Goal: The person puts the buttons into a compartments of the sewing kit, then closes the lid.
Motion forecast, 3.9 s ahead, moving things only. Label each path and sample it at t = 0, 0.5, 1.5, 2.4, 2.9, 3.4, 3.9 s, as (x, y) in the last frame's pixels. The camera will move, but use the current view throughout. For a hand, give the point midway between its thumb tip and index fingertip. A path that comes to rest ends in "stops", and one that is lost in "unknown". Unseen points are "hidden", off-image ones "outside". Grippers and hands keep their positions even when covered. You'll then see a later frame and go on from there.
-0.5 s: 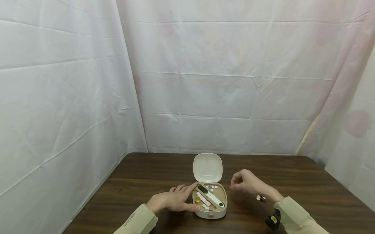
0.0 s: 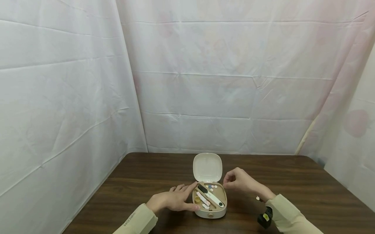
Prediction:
right hand: (225, 189) (219, 189) (214, 191) (226, 187) (242, 190) (256, 199) (257, 200)

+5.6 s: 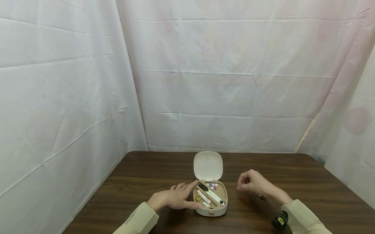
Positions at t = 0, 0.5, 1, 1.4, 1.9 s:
white button: (238, 188) (231, 186) (224, 184) (220, 185) (218, 187)
right hand: (240, 190) (232, 188) (225, 188) (221, 188) (219, 189)

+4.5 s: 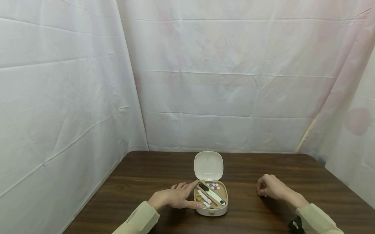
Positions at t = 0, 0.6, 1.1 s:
pink button: (258, 193) (248, 188) (241, 186)
right hand: (260, 195) (249, 190) (242, 188)

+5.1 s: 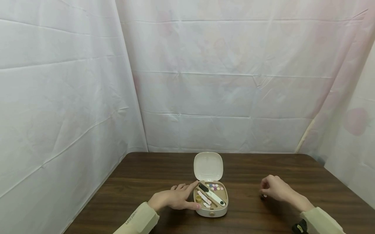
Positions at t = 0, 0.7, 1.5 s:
pink button: hidden (265, 195) (249, 186)
right hand: (262, 195) (267, 197) (250, 188)

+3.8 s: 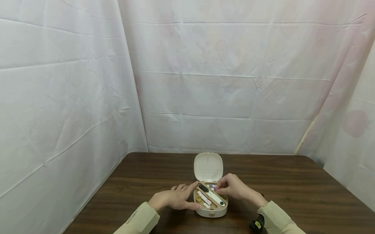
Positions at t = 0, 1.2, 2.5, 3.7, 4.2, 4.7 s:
black button: hidden hidden (255, 191) (230, 187) (221, 189) (219, 191)
right hand: (216, 194) (243, 188) (255, 193) (230, 189) (222, 192) (218, 194)

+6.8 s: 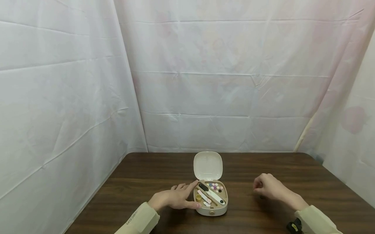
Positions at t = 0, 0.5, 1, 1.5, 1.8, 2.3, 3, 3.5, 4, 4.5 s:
black button: hidden (261, 197) (260, 197) (250, 193) (244, 190) (232, 188) (223, 189) stops
right hand: (254, 194) (262, 199) (261, 199) (251, 195) (244, 192) (233, 190) (223, 191) (222, 191) (222, 189) (238, 187)

